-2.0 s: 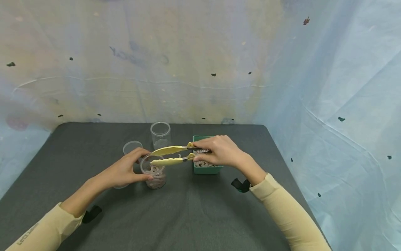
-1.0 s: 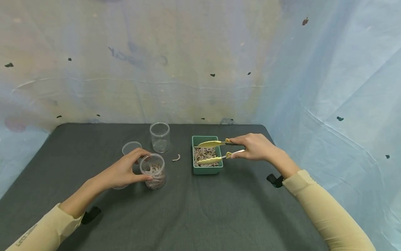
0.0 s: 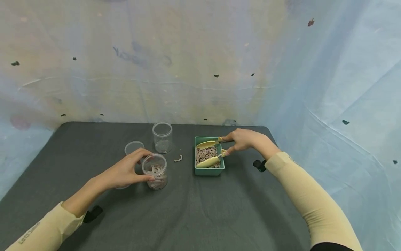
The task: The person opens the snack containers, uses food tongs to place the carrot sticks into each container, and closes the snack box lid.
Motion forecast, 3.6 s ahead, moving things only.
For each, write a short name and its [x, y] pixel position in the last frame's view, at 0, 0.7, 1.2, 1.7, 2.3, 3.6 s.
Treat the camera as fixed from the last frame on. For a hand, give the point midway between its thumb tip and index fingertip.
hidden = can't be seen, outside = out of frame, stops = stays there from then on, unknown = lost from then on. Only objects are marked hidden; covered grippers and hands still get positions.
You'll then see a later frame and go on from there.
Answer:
yellow food tongs: [221, 148] [221, 147] [221, 148] [223, 148] [227, 146] [228, 141]
bunch of pale snack sticks: hidden hidden [202, 152] [202, 151] [204, 147] [204, 139]
right hand: [220, 147] [221, 147] [222, 147] [225, 149] [230, 147] [233, 141]

